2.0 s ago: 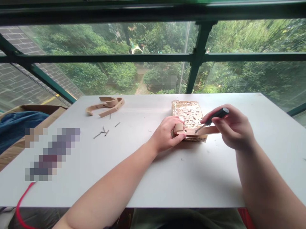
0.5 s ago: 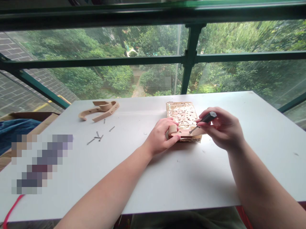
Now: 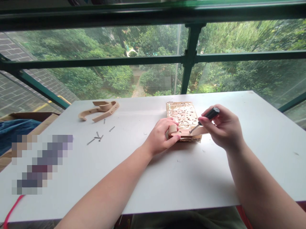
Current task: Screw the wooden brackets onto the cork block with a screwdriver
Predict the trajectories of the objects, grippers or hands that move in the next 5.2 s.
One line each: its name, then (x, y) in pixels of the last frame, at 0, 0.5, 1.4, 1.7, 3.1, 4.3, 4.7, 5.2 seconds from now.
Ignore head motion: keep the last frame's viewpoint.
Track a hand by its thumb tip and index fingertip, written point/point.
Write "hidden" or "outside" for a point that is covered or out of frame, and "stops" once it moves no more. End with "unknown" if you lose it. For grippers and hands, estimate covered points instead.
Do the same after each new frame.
right hand: (200, 119)/(203, 120) (204, 121)/(199, 117) (200, 121)/(202, 122) (201, 121)/(201, 119) (203, 122)/(205, 105) (198, 120)/(202, 121) (201, 117)/(207, 104) (208, 121)/(204, 102)

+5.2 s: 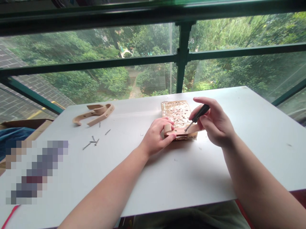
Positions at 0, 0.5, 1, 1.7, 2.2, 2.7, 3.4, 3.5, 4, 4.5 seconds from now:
right hand: (200, 119)/(196, 100) (193, 121)/(196, 110) (200, 117)/(194, 104) (190, 116)/(195, 115) (192, 115)/(194, 113) (200, 118)/(195, 100) (191, 118)/(192, 116) (191, 117)/(192, 117) (200, 117)/(195, 103) (197, 118)/(194, 100)

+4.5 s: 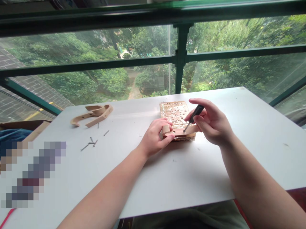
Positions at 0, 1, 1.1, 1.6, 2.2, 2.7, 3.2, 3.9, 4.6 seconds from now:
right hand: (195, 119)/(191, 102) (190, 119)/(201, 100) (192, 121)/(196, 109) (194, 122)/(191, 104) (189, 120)/(197, 121) (191, 124)/(192, 104) (196, 123)/(191, 108) (190, 118)/(197, 116) (199, 118)/(193, 102)

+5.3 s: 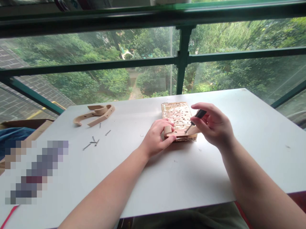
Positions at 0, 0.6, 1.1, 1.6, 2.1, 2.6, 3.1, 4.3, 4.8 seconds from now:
right hand: (193, 121)/(192, 109) (197, 120)/(195, 101) (192, 121)/(193, 106) (198, 121)/(195, 103) (198, 121)/(193, 105) (192, 121)/(193, 108) (200, 118)/(196, 104) (200, 118)/(199, 109) (197, 122)/(196, 108)

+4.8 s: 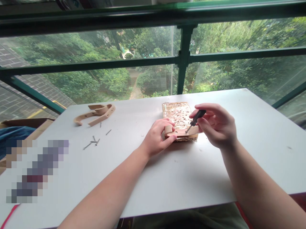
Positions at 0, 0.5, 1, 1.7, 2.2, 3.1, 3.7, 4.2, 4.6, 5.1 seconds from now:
right hand: (198, 121)/(198, 108) (195, 121)/(198, 110) (195, 120)/(197, 120) (200, 117)/(197, 112) (199, 118)/(195, 117) (196, 116)/(199, 106) (199, 119)/(196, 107) (196, 119)/(197, 115) (194, 123)/(196, 104) (200, 120)/(194, 104)

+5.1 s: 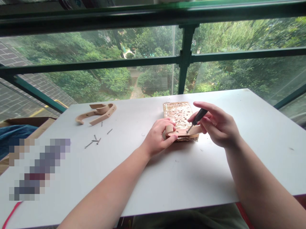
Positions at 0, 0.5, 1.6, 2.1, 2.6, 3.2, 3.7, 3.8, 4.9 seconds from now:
right hand: (202, 120)/(195, 104) (194, 124)/(192, 112) (202, 119)/(197, 103) (195, 119)/(201, 118) (195, 119)/(201, 102) (201, 120)/(199, 107) (199, 123)/(202, 114) (199, 123)/(203, 115) (204, 123)/(202, 116)

